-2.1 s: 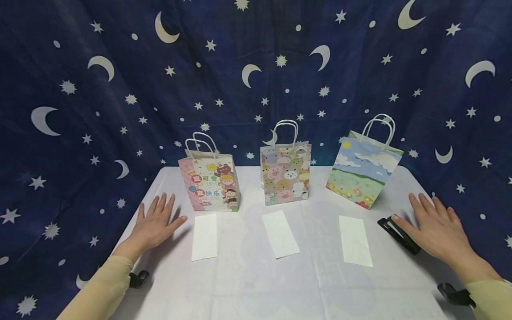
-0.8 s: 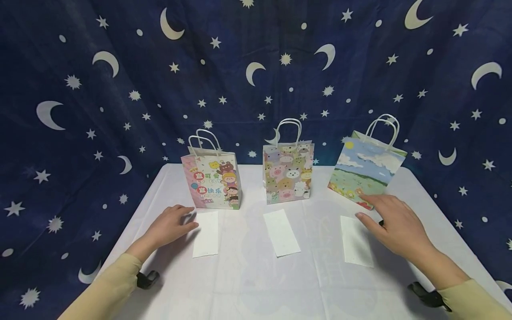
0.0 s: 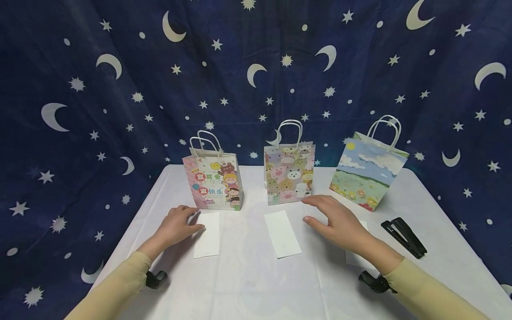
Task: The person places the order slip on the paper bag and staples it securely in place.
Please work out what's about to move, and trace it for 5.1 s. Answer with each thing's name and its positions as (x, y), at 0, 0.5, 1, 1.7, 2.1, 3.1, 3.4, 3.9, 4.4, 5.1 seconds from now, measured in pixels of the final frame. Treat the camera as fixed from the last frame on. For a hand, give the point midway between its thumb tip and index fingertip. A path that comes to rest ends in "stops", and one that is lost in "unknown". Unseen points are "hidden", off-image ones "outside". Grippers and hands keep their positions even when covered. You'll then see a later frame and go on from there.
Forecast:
white order slip: (207, 235) (207, 235) (207, 235) (207, 235) (207, 235) (207, 232) (206, 225) (208, 201) (212, 191) (215, 187)
left hand: (201, 219) (200, 220) (201, 224) (203, 221) (203, 218) (201, 215) (200, 208) (199, 189) (201, 180) (204, 175)
right hand: (304, 210) (278, 210) (255, 198) (245, 175) (241, 166) (226, 158) (225, 159) (224, 160) (226, 162) (227, 165)

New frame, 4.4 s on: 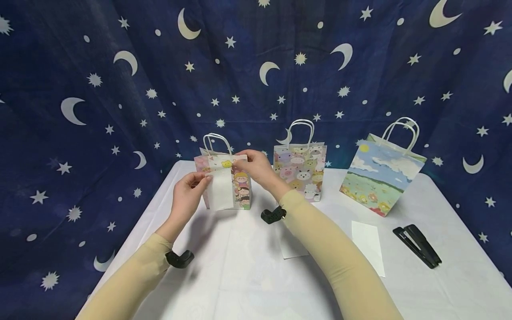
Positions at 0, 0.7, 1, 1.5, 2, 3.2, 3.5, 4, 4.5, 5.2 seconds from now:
pink cartoon paper bag with Chinese text: (224, 182) (227, 187) (226, 189) stops
left hand: (210, 177) (213, 172) (213, 172) (213, 171) (213, 170) (215, 165) (217, 168) stops

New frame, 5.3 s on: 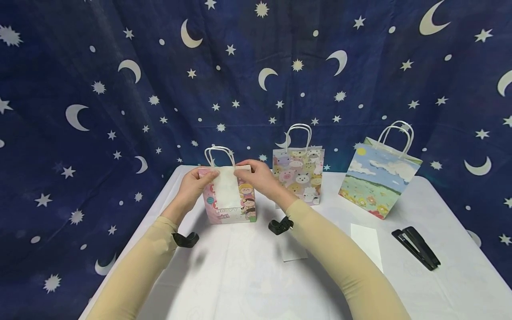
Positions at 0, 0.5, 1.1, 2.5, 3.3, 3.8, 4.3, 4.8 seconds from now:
right hand: (236, 170) (260, 180) (317, 197) (409, 221) (425, 239) (425, 241) (423, 242) (415, 244)

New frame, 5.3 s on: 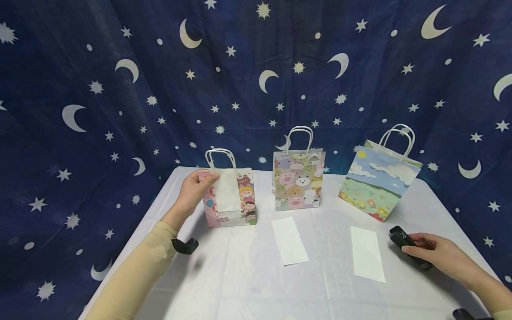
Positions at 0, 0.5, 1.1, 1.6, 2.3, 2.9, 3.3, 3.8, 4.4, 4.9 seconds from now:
black stapler: (411, 248) (395, 225) (347, 196) (294, 167) (261, 151) (242, 146) (233, 149) (229, 156) (223, 162) (221, 165)
right hand: (410, 242) (397, 218) (344, 187) (291, 164) (254, 147) (237, 145) (227, 150) (222, 160) (223, 170) (225, 174)

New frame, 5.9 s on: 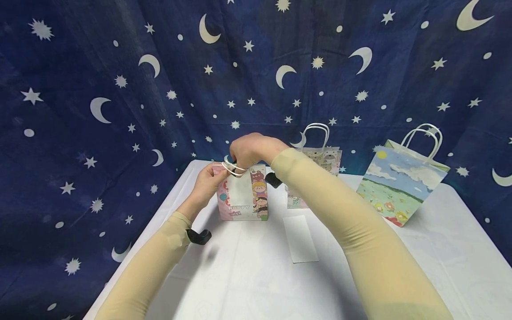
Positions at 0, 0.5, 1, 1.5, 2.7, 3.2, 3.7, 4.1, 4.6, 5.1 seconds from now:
pink cartoon paper bag with Chinese text: (241, 193) (242, 193) (242, 193) (242, 193) (242, 193) (243, 192) (241, 188) (237, 183) (234, 178) (235, 178)
white order slip: (240, 186) (241, 186) (241, 188) (242, 187) (241, 185) (241, 185) (240, 181) (236, 176) (233, 171) (234, 170)
black stapler: (234, 163) (234, 162) hidden hidden (242, 143) (253, 133) (276, 138) (293, 161) (314, 189) (333, 203)
left hand: (230, 170) (231, 171) (231, 171) (232, 171) (232, 171) (232, 171) (231, 166) (227, 161) (224, 156) (224, 155)
right hand: (240, 171) (240, 171) (239, 174) (240, 173) (240, 153) (249, 138) (269, 143) (285, 165) (306, 192) (324, 208)

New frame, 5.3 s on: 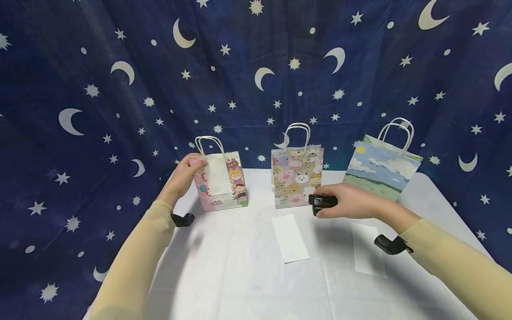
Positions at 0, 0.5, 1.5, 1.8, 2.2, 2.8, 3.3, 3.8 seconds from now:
black stapler: (324, 203) (339, 208) (365, 215) (374, 218) (389, 227) (405, 242) (414, 252) (416, 251)
left hand: (206, 160) (202, 156) (187, 156) (217, 172) (252, 199) (266, 214) (268, 219) (269, 220)
right hand: (316, 207) (331, 212) (357, 215) (365, 218) (378, 223) (397, 227) (411, 234) (419, 234)

